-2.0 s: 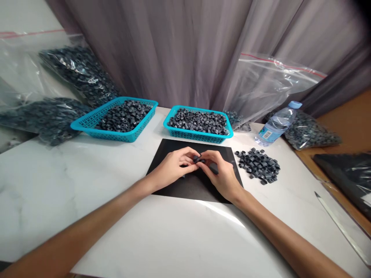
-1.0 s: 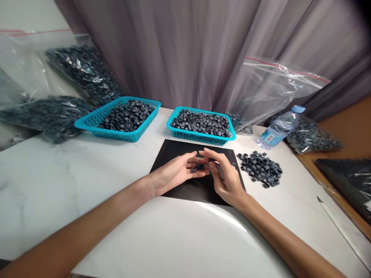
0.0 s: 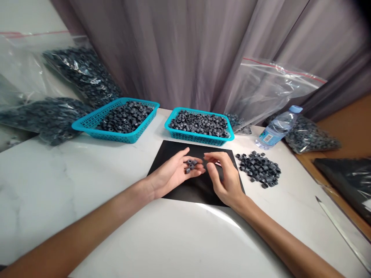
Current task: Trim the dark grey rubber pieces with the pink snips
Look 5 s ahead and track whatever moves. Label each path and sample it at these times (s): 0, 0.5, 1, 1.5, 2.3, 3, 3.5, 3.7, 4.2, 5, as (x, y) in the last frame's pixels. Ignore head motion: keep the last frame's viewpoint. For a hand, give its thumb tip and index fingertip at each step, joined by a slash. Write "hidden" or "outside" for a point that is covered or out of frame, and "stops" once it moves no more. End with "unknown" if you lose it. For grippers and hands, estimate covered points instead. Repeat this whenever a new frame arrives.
few dark grey rubber pieces: (190, 165) (193, 168) (201, 167) hidden hidden hidden hidden hidden hidden hidden
left hand: (191, 149)/(201, 159) (191, 142)/(210, 157) (192, 142)/(205, 154) (186, 168)/(186, 158) (181, 189)/(184, 168) (183, 182)/(183, 176) (185, 172)/(185, 173) (182, 170)/(183, 167) (182, 176)/(183, 168) (189, 179)/(186, 175)
right hand: (209, 166)/(205, 157) (194, 175)/(189, 162) (202, 167)/(194, 166) (206, 160)/(200, 159) (277, 59)/(275, 58) (276, 57)/(283, 70) (191, 182)/(188, 177) (190, 184)/(185, 172) (193, 183)/(188, 171) (195, 180)/(190, 175)

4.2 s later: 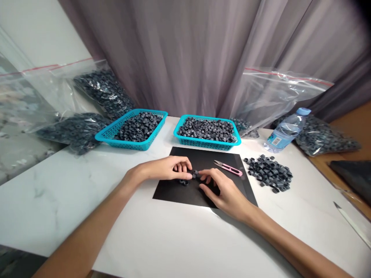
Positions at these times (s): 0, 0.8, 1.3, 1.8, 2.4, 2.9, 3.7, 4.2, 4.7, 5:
small bunch of dark grey rubber pieces: (189, 177) (191, 176) (192, 176) (188, 180) (187, 178) (190, 178) (193, 176) (196, 177) (198, 177) (199, 178)
left hand: (193, 180)/(192, 172) (199, 183)/(196, 179) (199, 180)/(198, 180) (197, 173)/(194, 174) (192, 190)/(194, 177) (197, 186)/(199, 175) (198, 184)/(198, 174) (201, 186)/(202, 174) (196, 183)/(199, 175) (191, 184)/(194, 172)
right hand: (203, 186)/(198, 175) (205, 183)/(200, 179) (205, 182)/(200, 181) (205, 180)/(202, 176) (206, 182)/(203, 177) (208, 176)/(209, 181) (207, 182)/(201, 177) (206, 180)/(202, 175) (208, 183)/(200, 177) (207, 183)/(202, 174)

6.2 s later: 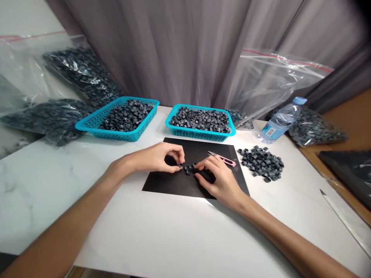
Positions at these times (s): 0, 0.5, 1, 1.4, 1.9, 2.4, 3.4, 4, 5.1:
left hand: (180, 169)/(183, 165) (179, 172)/(183, 170) (182, 178)/(185, 175) (175, 176)/(176, 166) (178, 168)/(178, 166) (184, 165)/(185, 166) (181, 166)/(186, 161) (188, 165)/(188, 165) (192, 182)/(193, 170)
right hand: (200, 173)/(196, 170) (201, 174)/(196, 165) (197, 175)/(191, 163) (196, 175)/(186, 162) (196, 175)/(189, 163) (195, 177)/(189, 165) (191, 183)/(193, 165) (191, 185)/(193, 165) (200, 180)/(193, 166)

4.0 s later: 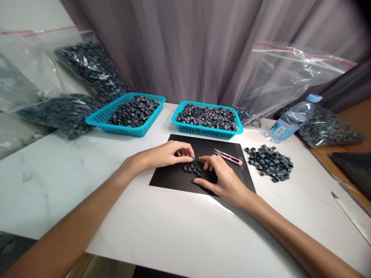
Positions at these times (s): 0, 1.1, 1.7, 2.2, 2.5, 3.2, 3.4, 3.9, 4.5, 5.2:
small bunch of dark grey rubber pieces: (194, 168) (196, 169) (193, 169) (189, 154) (186, 144) hidden hidden hidden hidden hidden
left hand: (194, 161)/(194, 161) (197, 178)/(198, 166) (207, 179)/(201, 164) (197, 160)/(194, 165) (203, 129)/(191, 139) (285, 54)/(277, 56) (280, 60)/(275, 61) (272, 67)/(277, 62) (293, 38)/(280, 48) (221, 120)/(214, 109)
right hand: (196, 181)/(198, 162) (206, 177)/(199, 163) (216, 166)/(210, 155) (214, 160)/(208, 153) (210, 156)/(205, 149) (206, 155)/(203, 149) (206, 160)/(201, 150) (201, 163)/(197, 153) (204, 163)/(198, 154) (208, 163)/(200, 157)

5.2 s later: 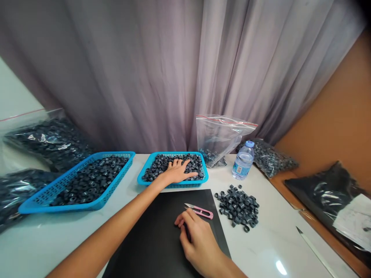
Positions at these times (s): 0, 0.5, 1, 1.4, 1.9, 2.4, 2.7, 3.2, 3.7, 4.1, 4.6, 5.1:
large handful of dark grey rubber pieces: hidden hidden (183, 147) (164, 169) (168, 210) (170, 208) (167, 209) stops
left hand: (196, 172)/(189, 160) (191, 162)/(191, 155) (188, 144)/(185, 149) (172, 167)/(169, 173) (171, 209)/(172, 206) (171, 215)/(173, 204) (172, 215)/(173, 199) (171, 209)/(169, 198) (168, 200)/(169, 194) (170, 208)/(174, 196) (169, 203)/(171, 197) (166, 200)/(170, 198)
right hand: (186, 231)/(176, 228) (186, 227)/(177, 223) (186, 224)/(178, 223) (186, 229)/(176, 228) (185, 215)/(184, 208) (182, 210)/(182, 198) (180, 207)/(177, 198) (188, 196)/(182, 186) (190, 193)/(185, 184) (191, 192)/(186, 187) (193, 192)/(189, 187) (187, 204)/(182, 204)

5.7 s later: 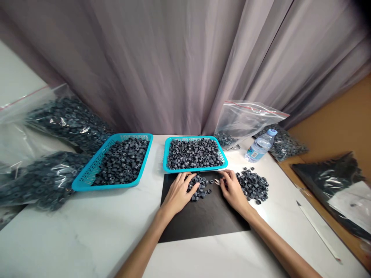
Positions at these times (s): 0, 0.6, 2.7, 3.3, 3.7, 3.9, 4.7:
pink thread snips: (217, 181) hidden (231, 181) (228, 170) (231, 162) (235, 158) (224, 180)
right hand: (221, 179)/(217, 172) (216, 182)/(208, 175) (230, 174)/(229, 177) (226, 163)/(225, 165) (227, 161)/(225, 162) (233, 154)/(231, 156) (224, 183)/(224, 179)

